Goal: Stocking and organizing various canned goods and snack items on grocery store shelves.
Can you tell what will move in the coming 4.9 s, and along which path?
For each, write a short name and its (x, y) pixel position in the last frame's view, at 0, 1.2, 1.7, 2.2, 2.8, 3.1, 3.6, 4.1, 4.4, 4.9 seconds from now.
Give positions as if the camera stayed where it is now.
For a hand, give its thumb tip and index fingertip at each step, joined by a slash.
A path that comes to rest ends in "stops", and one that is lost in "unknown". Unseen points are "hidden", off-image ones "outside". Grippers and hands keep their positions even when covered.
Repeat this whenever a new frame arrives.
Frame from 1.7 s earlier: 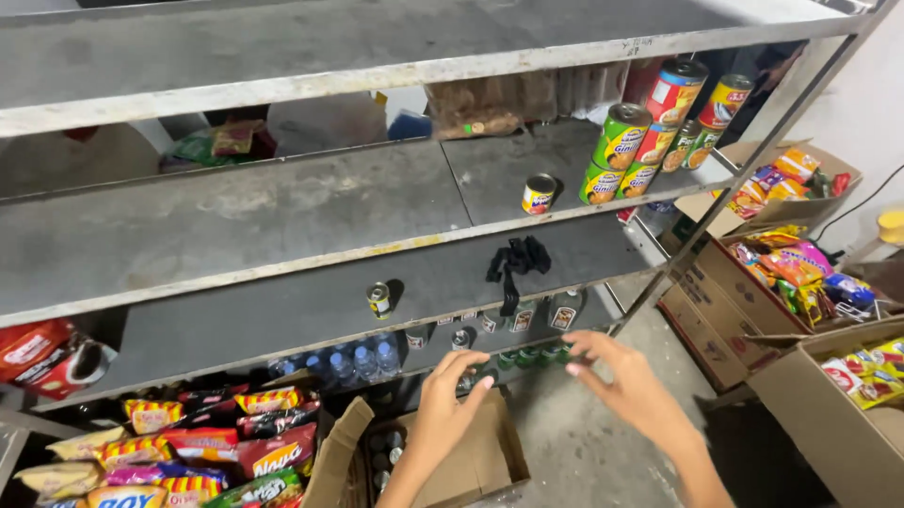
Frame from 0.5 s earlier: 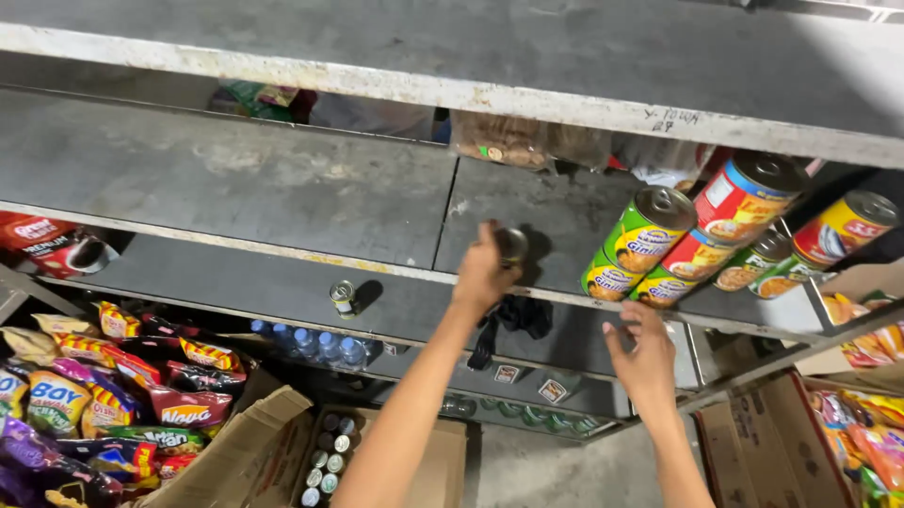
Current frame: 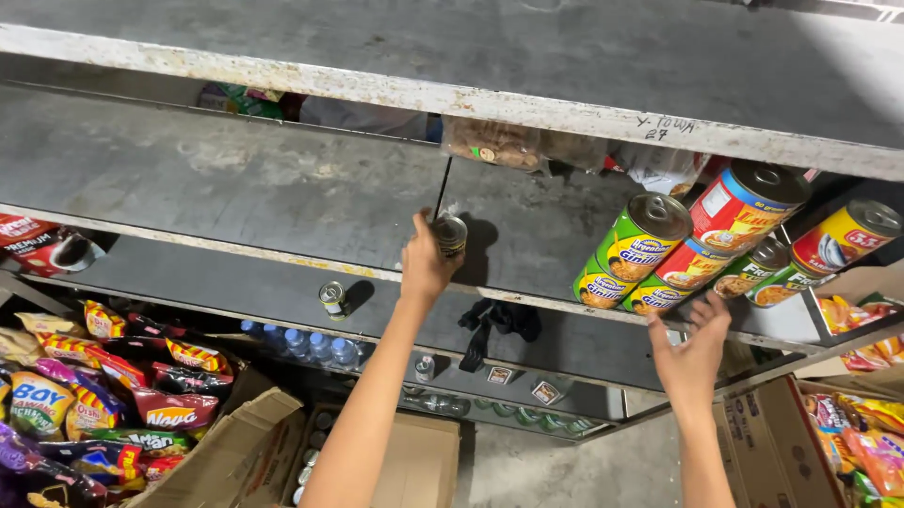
small yellow-labelled can: (449, 237) (463, 251) stops
stack of two green-yellow Argentina giniling cans: (630, 253) (584, 239) (541, 229) (529, 225) (537, 232) stops
stack of two red Lucky 7 cans and a green can: (706, 247) (653, 238) (608, 229) (600, 226) (608, 218) (608, 218) (608, 218) (608, 218) (608, 218) hidden
green Fresca tuna can: hidden (759, 221) (759, 221) (759, 221) (759, 221) (767, 221) (815, 280) (641, 377) (531, 464) outside
green Fresca tuna can: hidden (707, 267) (707, 267) (707, 267) (707, 267) (713, 256) (721, 313) (569, 465) outside outside
left hand: (467, 259)/(430, 209) (582, 278)/(558, 225) (543, 267)/(520, 218) (534, 267)/(497, 214) (677, 312)/(669, 267) (721, 281)/(684, 227) (737, 345)/(707, 280) (571, 441)/(561, 419) outside/(453, 503) outside
right hand: (654, 315)/(709, 293) (605, 286)/(643, 260) (565, 278)/(599, 258) (565, 278)/(600, 253) (750, 242)/(847, 229) (742, 218)/(813, 180) (772, 285)/(830, 247) (665, 340)/(619, 337) (553, 433)/(509, 419) outside

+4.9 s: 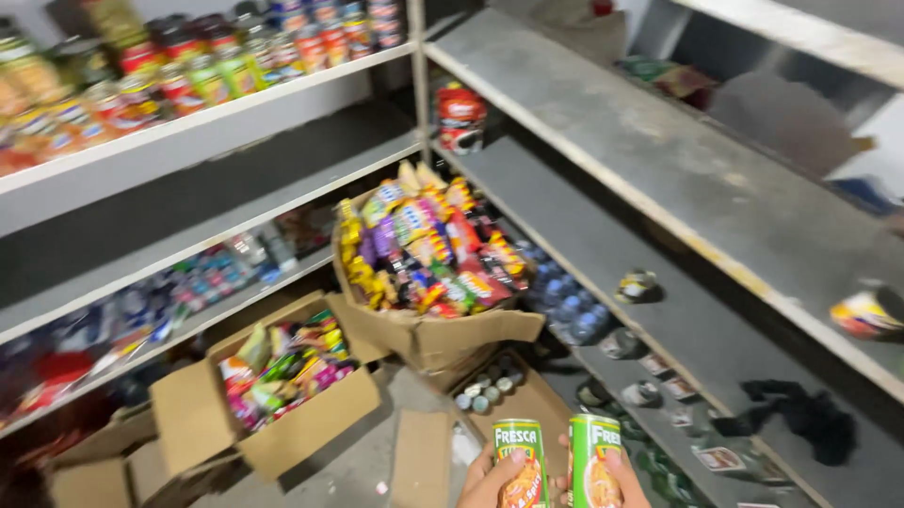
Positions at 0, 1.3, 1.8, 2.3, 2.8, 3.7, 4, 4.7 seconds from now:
green Fresca tuna can: (596, 461) (390, 306) (254, 226) (167, 80) (117, 42) (130, 50) (150, 49) (186, 48)
green Fresca tuna can: (520, 464) (318, 359) (192, 268) (72, 165) (67, 148) (28, 7) (66, 23) (86, 47)
left hand: (520, 457)/(525, 438) (327, 353)/(331, 342) (194, 269)/(199, 263) (79, 169)/(91, 168) (77, 152)/(81, 153) (58, 18)/(19, 1) (94, 41)/(53, 12) (108, 66)/(80, 42)
right hand: (613, 451)/(581, 435) (398, 310)/(377, 314) (271, 211)/(257, 219) (171, 95)/(171, 88) (117, 61)/(121, 37) (130, 74)/(135, 41) (153, 76)/(164, 43) (188, 77)/(197, 49)

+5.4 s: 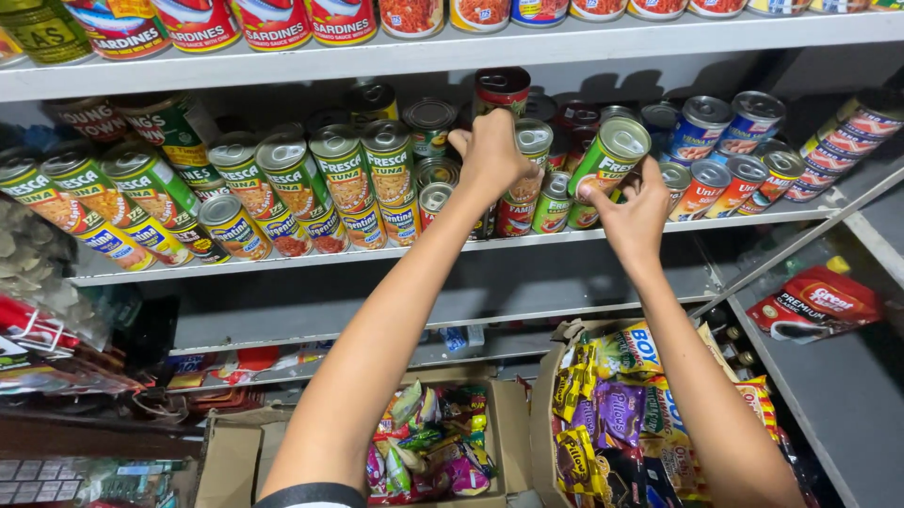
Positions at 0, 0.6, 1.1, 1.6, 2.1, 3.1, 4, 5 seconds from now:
green Fresca tuna can: (607, 161) (575, 153) (567, 154) (566, 155) (566, 155) (631, 147) (606, 137) (603, 144)
green Fresca tuna can: (527, 159) (529, 154) (524, 155) (530, 146) (509, 153) hidden (570, 145) (562, 151)
left hand: (539, 176)/(513, 142) (538, 168)/(513, 138) (537, 169)/(513, 121) (544, 157)/(516, 120) (522, 164)/(495, 124) (625, 176)/(619, 94) (558, 163)/(568, 129) (544, 165)/(560, 132)
right hand: (581, 189)/(618, 148) (556, 179)/(588, 138) (551, 178)/(581, 139) (597, 199)/(620, 168) (594, 229)/(607, 205) (607, 186)/(617, 141) (582, 167)/(608, 139) (569, 175)/(610, 155)

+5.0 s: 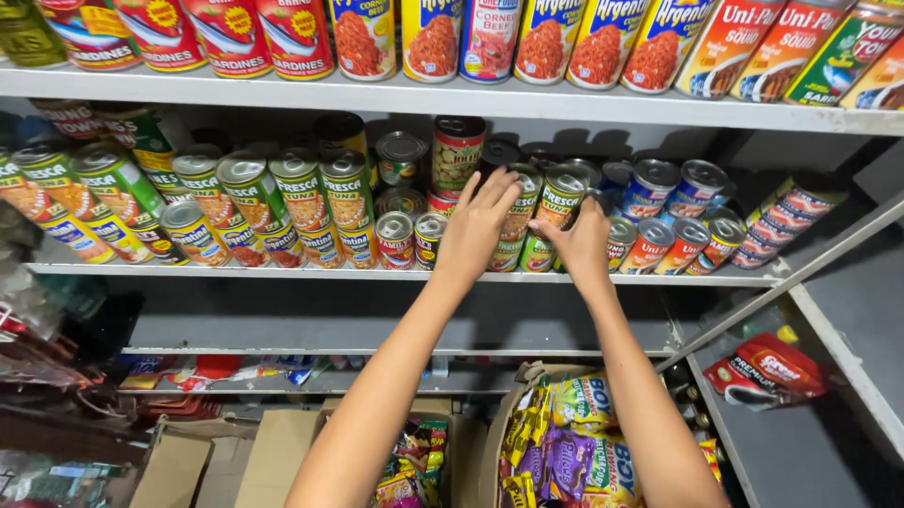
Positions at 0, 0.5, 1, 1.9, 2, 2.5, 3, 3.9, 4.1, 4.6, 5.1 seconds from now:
green Fresca tuna can: (559, 199) (532, 224) stops
green Fresca tuna can: (518, 202) (485, 221) stops
left hand: (501, 214)/(517, 185) (505, 294)/(516, 236) (518, 490)/(534, 465) outside unknown
right hand: (531, 224)/(570, 209) (567, 301)/(615, 266) outside outside unknown

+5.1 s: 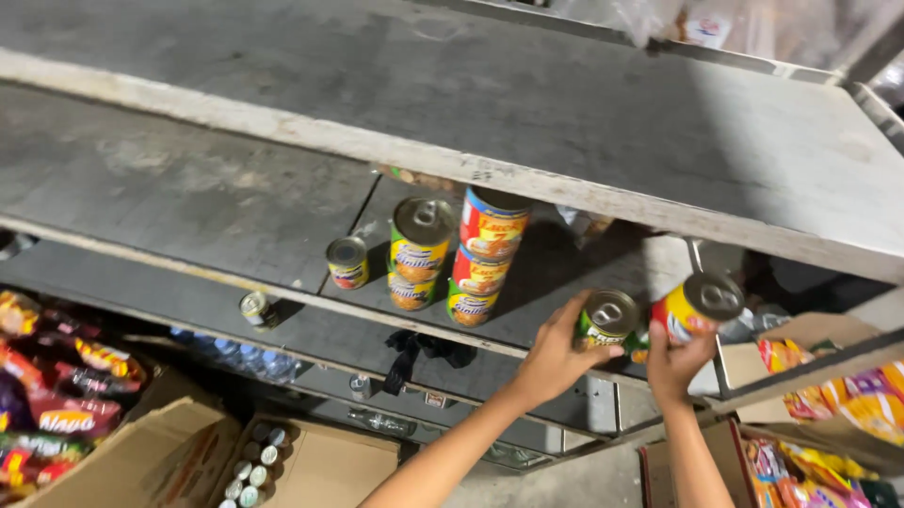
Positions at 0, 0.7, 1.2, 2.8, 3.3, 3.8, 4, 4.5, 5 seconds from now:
green Fresca tuna can: (603, 323) (385, 484) outside hidden hidden outside outside outside outside
green Fresca tuna can: (640, 343) (481, 487) outside outside outside outside outside outside outside
red and yellow 555 sardines can: (694, 309) (446, 399) outside hidden hidden outside outside outside outside
left hand: (618, 348)/(592, 292) outside/(387, 428) outside unknown
right hand: (655, 319)/(687, 312) (448, 441)/(444, 410) (179, 502)/outside outside unknown

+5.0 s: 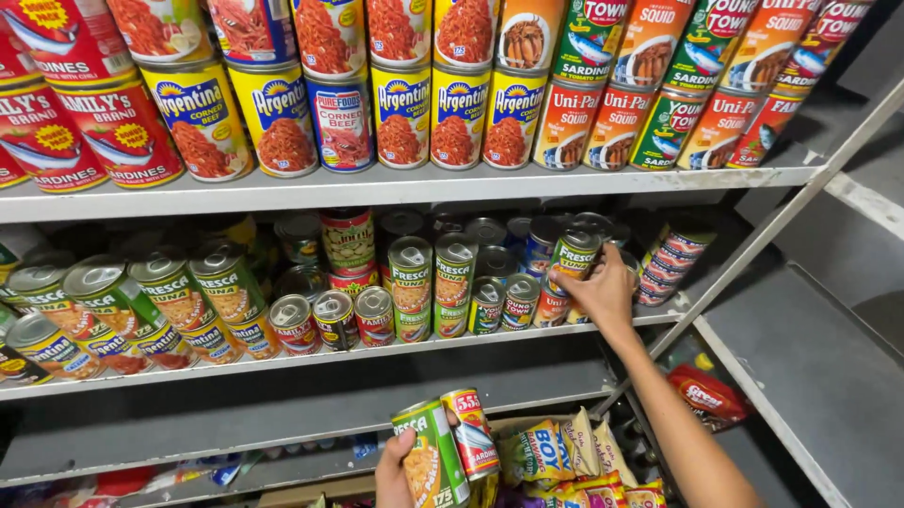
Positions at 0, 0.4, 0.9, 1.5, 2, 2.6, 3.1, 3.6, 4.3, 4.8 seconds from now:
green Fresca tuna can: (431, 456) (431, 456) (434, 466) (439, 474) (411, 502) (382, 506) (385, 506) (389, 506) (436, 473) (544, 436)
green Fresca tuna can: (573, 257) (568, 261) (556, 267) stops
red and yellow 555 sardines can: (470, 433) (469, 436) (472, 438) (487, 434) (514, 272) (520, 270) (520, 272) (520, 271) (513, 270) (513, 270)
left hand: (407, 426)/(444, 414) (409, 429)/(445, 415) (414, 432)/(451, 419) (415, 441)/(459, 434) (387, 469)/(434, 462) (359, 477)/(402, 470) (364, 477)/(406, 471) (366, 478)/(408, 470) (423, 433)/(464, 450) (509, 382)/(519, 362)
right hand: (551, 270)/(581, 246) (548, 279)/(583, 254) (547, 311)/(572, 284) (484, 412)/(474, 387) (519, 283)/(521, 236) (533, 278)/(540, 247) (536, 277)/(546, 248) (536, 276)/(543, 247) (464, 431)/(443, 367) (542, 424)/(536, 391)

